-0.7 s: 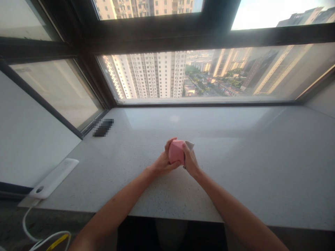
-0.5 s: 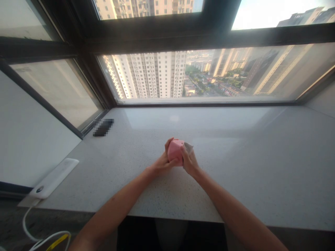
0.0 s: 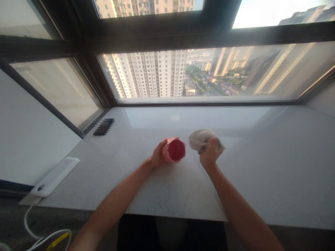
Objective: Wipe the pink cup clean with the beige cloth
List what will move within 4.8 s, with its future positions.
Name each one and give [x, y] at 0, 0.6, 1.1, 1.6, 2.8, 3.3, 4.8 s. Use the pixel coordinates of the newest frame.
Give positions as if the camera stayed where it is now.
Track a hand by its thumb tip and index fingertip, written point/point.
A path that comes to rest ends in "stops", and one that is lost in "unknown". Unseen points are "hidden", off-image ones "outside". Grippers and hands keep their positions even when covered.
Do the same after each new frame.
beige cloth: [204, 141] [179, 145] [184, 141] [180, 141] [167, 146] [183, 138] [164, 142]
left hand: [167, 139]/[179, 140] [173, 147]/[176, 141] [183, 154]/[176, 140] [179, 154]/[174, 140] [175, 150]/[172, 145] [175, 149]/[171, 141] [174, 149]/[172, 146]
right hand: [210, 137]/[202, 141] [179, 154]/[174, 138] [182, 145]/[179, 135] [181, 145]/[177, 135] [167, 157]/[162, 145] [183, 140]/[177, 140] [166, 140]/[161, 136]

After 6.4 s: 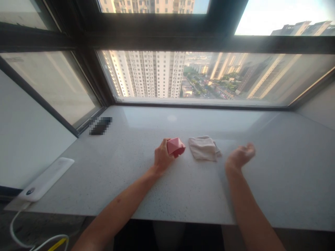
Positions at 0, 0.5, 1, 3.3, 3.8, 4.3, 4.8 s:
beige cloth: [204, 149] [204, 147] [203, 147] [168, 147] [174, 145] [178, 143] [177, 142]
right hand: [238, 141]/[235, 136] [211, 141]/[209, 138] [208, 138]/[209, 140] [170, 139]/[167, 137] [174, 138]/[170, 139] [180, 137]/[174, 141] [180, 137]/[172, 141]

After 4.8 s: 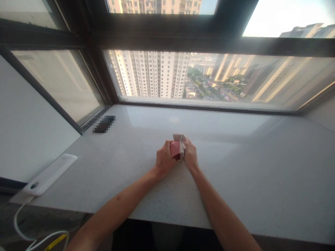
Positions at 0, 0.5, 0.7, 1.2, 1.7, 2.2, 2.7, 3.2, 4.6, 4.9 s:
beige cloth: [180, 144] [176, 146] [175, 146] [181, 143] [179, 145] [176, 142] [182, 145] [185, 146] hidden [189, 144]
right hand: [183, 139]/[175, 142] [181, 141]/[174, 141] [180, 141]/[174, 142] [184, 139]/[177, 143] [184, 138]/[179, 145] [167, 149]/[161, 141] [185, 136]/[180, 142] [187, 136]/[180, 140] unknown

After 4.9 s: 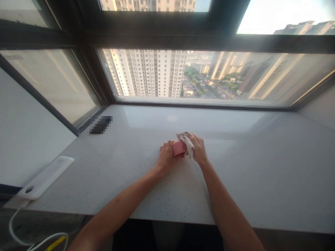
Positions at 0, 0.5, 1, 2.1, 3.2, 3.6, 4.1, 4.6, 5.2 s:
pink faceted cup: [179, 149] [174, 149] [177, 148] [175, 149] [173, 148] [175, 146] [170, 146] [171, 147] [175, 146]
beige cloth: [187, 142] [180, 147] [203, 136] [181, 144] [180, 144] [182, 148] [177, 144] [176, 141] [191, 141]
left hand: [181, 154]/[176, 147] [181, 154]/[176, 143] [176, 150]/[172, 141] [175, 150]/[176, 144] [174, 148]/[176, 143] [172, 151]/[172, 143] [173, 146]/[172, 142] [174, 148]/[175, 143] [173, 149]/[172, 142]
right hand: [189, 135]/[186, 143] [181, 137]/[181, 145] [217, 129]/[208, 128] [182, 139]/[178, 134] [178, 142]/[175, 136] [184, 137]/[181, 142] [177, 144]/[174, 136] [176, 137]/[172, 138] [195, 132]/[189, 134]

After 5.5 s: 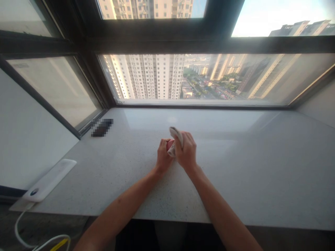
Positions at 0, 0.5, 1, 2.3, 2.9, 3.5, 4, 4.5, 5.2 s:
pink faceted cup: [170, 146] [173, 146] [176, 147] [175, 148] [177, 149] [179, 149] [173, 147] [174, 149] [177, 149]
beige cloth: [176, 140] [171, 143] [184, 143] [183, 143] [168, 150] [173, 146] [179, 143] [178, 144] [169, 149]
left hand: [175, 147]/[173, 143] [177, 149]/[175, 143] [174, 152]/[174, 143] [177, 151]/[175, 146] [178, 151]/[177, 148] [177, 155]/[176, 144] [179, 153]/[176, 147] [180, 153]/[176, 149] unknown
right hand: [176, 138]/[172, 135] [171, 138]/[169, 140] [184, 133]/[179, 139] [185, 134]/[182, 141] [169, 143]/[168, 142] unknown

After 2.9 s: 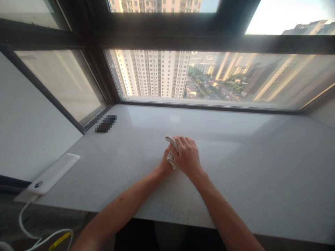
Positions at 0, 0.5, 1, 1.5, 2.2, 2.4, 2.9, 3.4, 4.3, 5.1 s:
beige cloth: [172, 150] [178, 147] [184, 143] [183, 144] [173, 149] [175, 148] [174, 149] [173, 150] [194, 145] [181, 145]

